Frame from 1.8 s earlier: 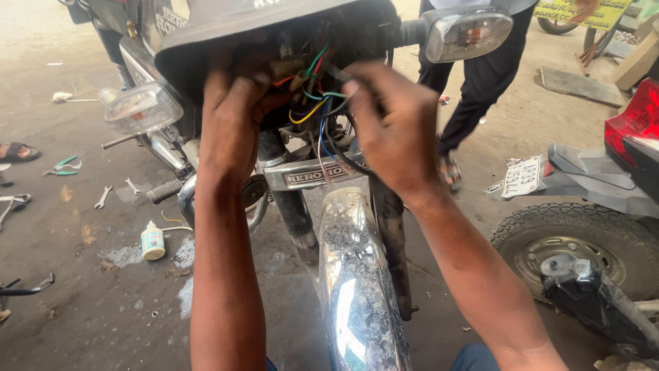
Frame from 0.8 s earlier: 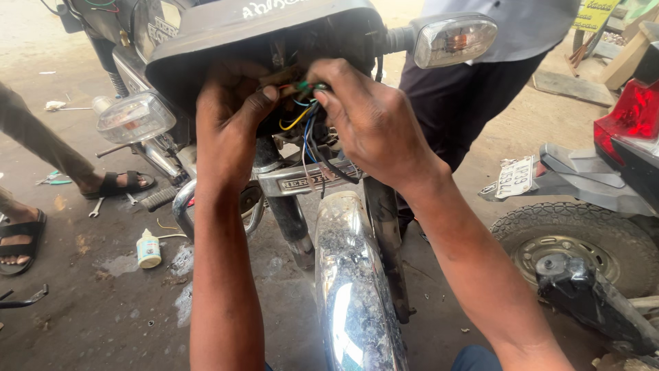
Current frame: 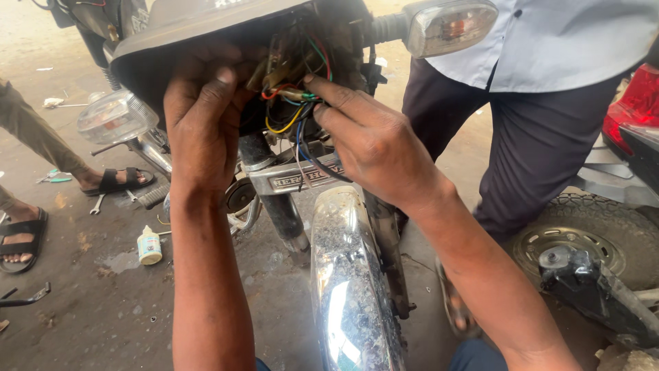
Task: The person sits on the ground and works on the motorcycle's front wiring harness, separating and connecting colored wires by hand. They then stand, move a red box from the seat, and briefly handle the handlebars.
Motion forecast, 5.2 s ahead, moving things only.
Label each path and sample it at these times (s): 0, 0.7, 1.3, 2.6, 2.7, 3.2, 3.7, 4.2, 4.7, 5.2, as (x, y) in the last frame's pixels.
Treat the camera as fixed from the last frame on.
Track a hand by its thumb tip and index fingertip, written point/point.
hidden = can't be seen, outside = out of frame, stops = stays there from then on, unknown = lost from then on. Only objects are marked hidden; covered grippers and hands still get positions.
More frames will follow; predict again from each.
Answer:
bundle of colored wires: (286, 95) (282, 97) (296, 93) (320, 92) (324, 93) (324, 96) (313, 104) (308, 128) (307, 132) (306, 135)
black headlight housing with indicators: (242, 41) (234, 42) (256, 37) (275, 59) (275, 59) (275, 59) (248, 62) (280, 81) (272, 94) (281, 100)
left hand: (226, 70)/(232, 49) (218, 89)/(220, 58) (239, 77)/(237, 41) (207, 139)/(203, 128) (196, 145)/(195, 141) (200, 158)/(194, 154) (313, 117)/(282, 77) (276, 121)/(261, 104) (271, 126)/(258, 109) (267, 122)/(269, 108)
right hand: (330, 119)/(318, 113) (324, 127)/(314, 117) (333, 123)/(326, 118) (355, 120)/(348, 116) (361, 122)/(353, 114) (365, 126)/(354, 122) (354, 132)/(345, 128) (360, 142)/(355, 129) (358, 153)/(348, 138) (353, 153)/(347, 140)

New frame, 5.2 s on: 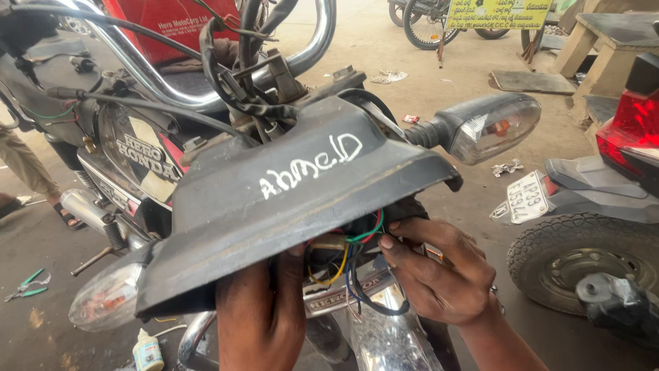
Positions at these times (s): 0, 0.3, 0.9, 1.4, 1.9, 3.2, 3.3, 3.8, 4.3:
bundle of colored wires: (338, 243) (346, 245) (329, 260) (330, 260) (331, 247) (334, 238) (336, 239) (331, 240) (341, 236)
black wire with green connector: hidden hidden hidden hidden hidden (405, 216) (395, 231) (418, 217) (439, 203)
black headlight housing with indicators: (304, 211) (312, 210) (321, 210) (320, 201) (307, 199) (285, 198) (288, 198) (271, 195) (292, 189)
left hand: (296, 242)/(293, 222) (295, 241)/(296, 227) (295, 241)/(303, 232) (289, 232)/(294, 215) (285, 230)/(292, 217) (280, 230)/(282, 215) (284, 227)/(286, 214) (278, 223)/(271, 203) (272, 223)/(273, 202)
right hand: (388, 246)/(384, 240) (395, 251)/(392, 244) (348, 260)/(340, 247) (354, 262)/(334, 239) (361, 267)/(345, 249) (431, 239)/(430, 231) (422, 256)/(418, 246) (439, 232)/(438, 220) (456, 213)/(458, 200)

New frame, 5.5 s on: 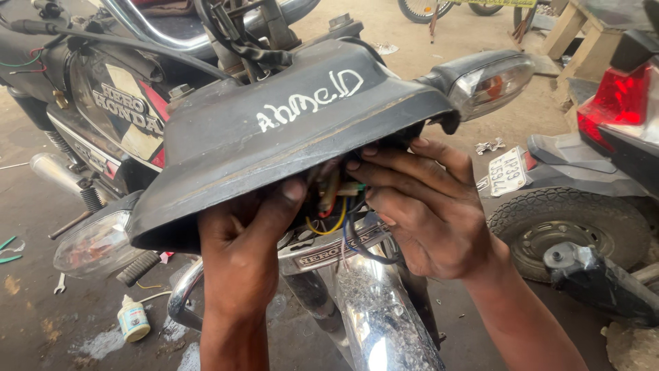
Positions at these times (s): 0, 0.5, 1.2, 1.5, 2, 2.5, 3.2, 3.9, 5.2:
bundle of colored wires: (338, 193) (361, 190) (367, 190) (363, 192) (360, 198) (359, 195) (365, 191) (359, 191) (333, 186)
black headlight housing with indicators: (301, 142) (326, 139) (327, 145) (323, 149) (314, 161) (313, 158) (329, 152) (320, 154) (296, 147)
left hand: (293, 189)/(282, 150) (281, 188)/(304, 156) (296, 193)/(293, 172) (313, 202)/(305, 186) (292, 206)/(275, 172) (282, 198)/(278, 183) (309, 221)/(308, 180) (310, 191)/(299, 179) (270, 186)/(270, 167)
right hand: (379, 206)/(382, 204) (386, 203)/(393, 204) (398, 191)/(409, 202) (388, 205)/(402, 208) (386, 207)/(401, 207) (385, 203)/(399, 208) (393, 197)/(408, 203) (388, 205)/(397, 205) (436, 169)/(458, 153)

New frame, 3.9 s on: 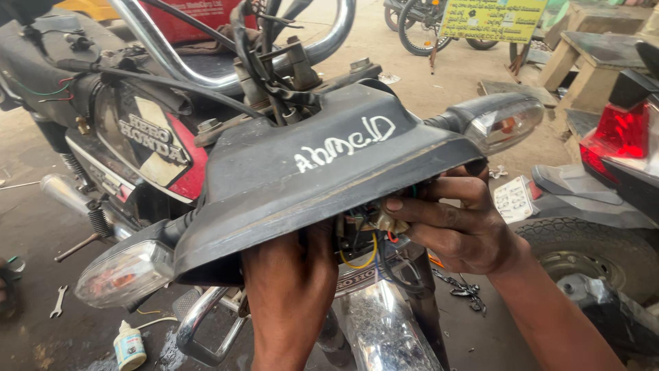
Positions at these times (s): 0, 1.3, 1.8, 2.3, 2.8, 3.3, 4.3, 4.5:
bundle of colored wires: (373, 221) (346, 215) (362, 219) (358, 228) (352, 222) (350, 222) (355, 232) (363, 227)
black headlight housing with indicators: (335, 183) (312, 176) (323, 170) (334, 170) (328, 168) (317, 165) (320, 179) (333, 166)
left hand: (325, 220)/(313, 208) (285, 214)/(285, 196) (325, 216)/(327, 197) (315, 215)/(307, 196) (296, 209)/(291, 186) (298, 204)/(295, 182) (315, 217)/(277, 204) (341, 214)/(338, 203)
right hand: (402, 235)/(412, 236) (451, 201)/(472, 187) (401, 220)/(405, 222) (361, 192)/(349, 193) (361, 205)/(346, 189) (359, 219)/(355, 212) (380, 220)/(398, 214) (388, 215)/(371, 192)

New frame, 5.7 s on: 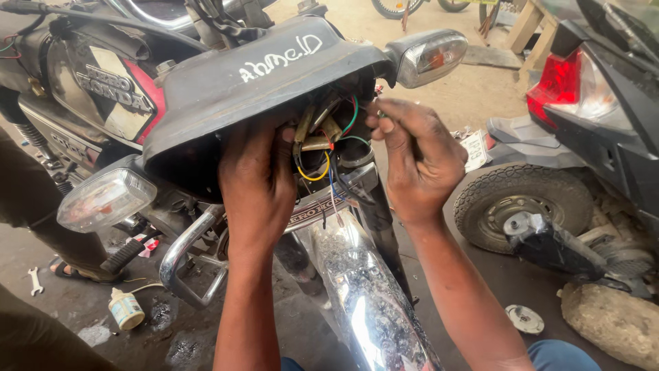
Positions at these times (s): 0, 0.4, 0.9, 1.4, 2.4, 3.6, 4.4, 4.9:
bundle of colored wires: (320, 143) (322, 131) (315, 131) (310, 135) (308, 124) (319, 130) (328, 126) (332, 120)
black wire with green connector: (377, 112) hidden hidden hidden hidden (289, 108) (305, 89) (313, 87)
black headlight housing with indicators: (273, 91) (280, 68) (273, 76) (266, 78) (249, 97) (286, 87) (254, 99) (254, 99)
left hand: (287, 130)/(283, 119) (293, 118)/(285, 96) (288, 112)/(293, 95) (283, 104)/(278, 88) (282, 98)/(277, 90) (279, 124)/(279, 110) (287, 100)/(294, 99) (305, 101)/(303, 99)
right hand: (383, 114)/(383, 103) (371, 106)/(373, 94) (353, 110)/(347, 90) (358, 108)/(351, 92) (348, 73)/(343, 60) (307, 94)/(310, 90) (343, 84)/(328, 89) (353, 84)/(337, 88)

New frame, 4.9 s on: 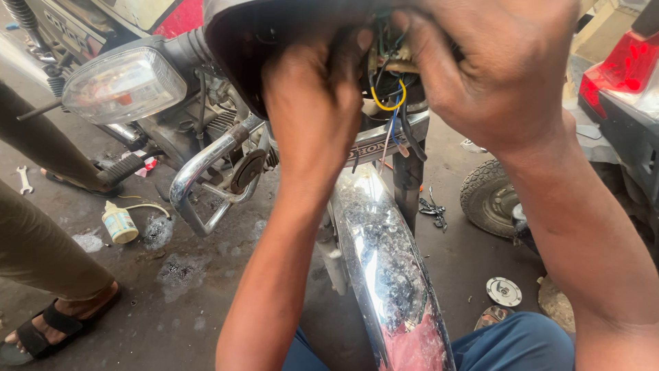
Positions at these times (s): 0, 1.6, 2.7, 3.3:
left hand: (358, 34)/(355, 32) (292, 62)/(302, 30) (363, 36)/(357, 29) (364, 36)/(355, 27)
right hand: (432, 19)/(412, 21) (328, 14)/outside (429, 30)/(412, 16) (425, 32)/(402, 16)

